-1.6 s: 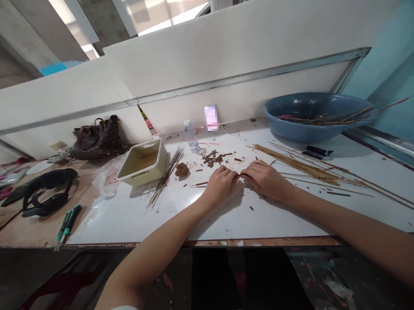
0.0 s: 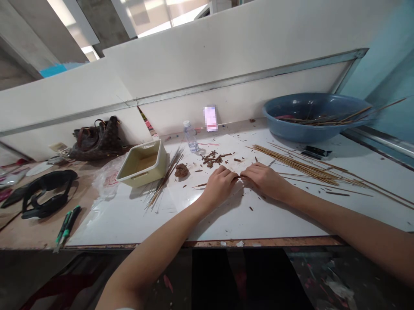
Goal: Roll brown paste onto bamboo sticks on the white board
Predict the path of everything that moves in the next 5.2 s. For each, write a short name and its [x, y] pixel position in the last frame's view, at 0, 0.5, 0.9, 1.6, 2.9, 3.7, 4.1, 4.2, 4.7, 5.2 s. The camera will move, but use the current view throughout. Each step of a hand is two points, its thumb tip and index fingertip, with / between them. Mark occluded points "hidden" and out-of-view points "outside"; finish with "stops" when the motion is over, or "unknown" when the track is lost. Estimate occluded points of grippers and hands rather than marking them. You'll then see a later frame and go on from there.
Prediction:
left hand: [238, 178]/[239, 180] [239, 179]/[240, 180] [237, 178]/[238, 179] [237, 178]/[238, 179] [235, 177]/[238, 178] [237, 178]/[239, 178] [236, 178]/[238, 177] [234, 177]/[237, 178] [235, 176]/[237, 175] [228, 175]/[231, 176]

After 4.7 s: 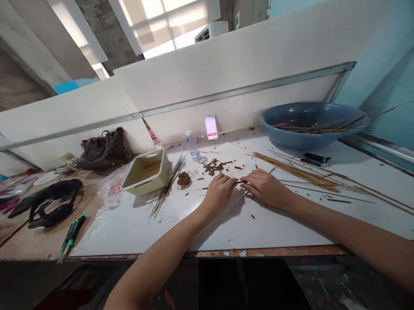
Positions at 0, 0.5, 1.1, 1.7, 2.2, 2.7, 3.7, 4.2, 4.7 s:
left hand: [236, 183]/[238, 183] [230, 183]/[232, 183] [228, 181]/[231, 174] [226, 179]/[230, 172] [225, 180]/[229, 173] [223, 179]/[228, 173] [220, 177]/[226, 172] [219, 176]/[225, 170] [218, 174]/[224, 170]
right hand: [242, 185]/[239, 184] [244, 181]/[240, 180] [245, 179]/[242, 180] [247, 177]/[244, 179] [248, 176]/[244, 178] [248, 176]/[245, 177] [250, 175]/[247, 175] stops

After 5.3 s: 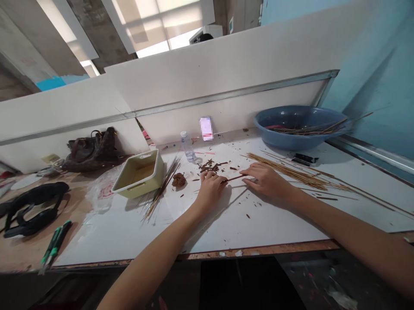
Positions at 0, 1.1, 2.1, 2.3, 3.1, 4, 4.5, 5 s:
left hand: [226, 182]/[228, 183] [222, 180]/[226, 173] [222, 178]/[225, 172] [224, 181]/[225, 180] [224, 179]/[225, 179] [225, 181]/[226, 182] [227, 181]/[228, 182] [228, 182]/[229, 185]

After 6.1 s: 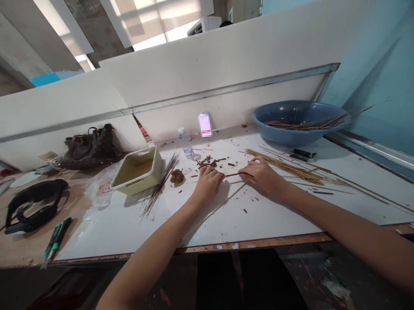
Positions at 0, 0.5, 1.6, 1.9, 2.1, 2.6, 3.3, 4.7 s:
left hand: [223, 177]/[225, 180] [223, 176]/[225, 177] [218, 174]/[221, 176] [216, 173]/[220, 173] [217, 173]/[220, 171] [216, 172]/[218, 167] [214, 172]/[217, 163] [209, 170]/[215, 164]
right hand: [241, 175]/[237, 176] [241, 175]/[240, 175] [242, 170]/[242, 173] [243, 170]/[242, 172] stops

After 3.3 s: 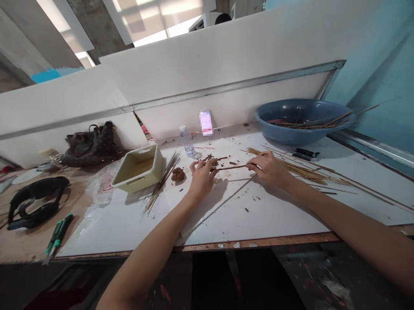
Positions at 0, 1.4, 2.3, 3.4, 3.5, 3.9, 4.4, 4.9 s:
left hand: [216, 170]/[218, 162] [210, 169]/[216, 162] [209, 168]/[215, 159] [209, 166]/[213, 160] [208, 166]/[213, 159] [211, 166]/[214, 159] [212, 169]/[214, 159] [219, 176]/[223, 169]
right hand: [247, 166]/[245, 170] [247, 166]/[245, 168] [249, 163]/[249, 169] [249, 163]/[247, 166] [249, 163]/[248, 167] [250, 160]/[250, 165] [249, 163]/[248, 166] [235, 180]/[230, 170]

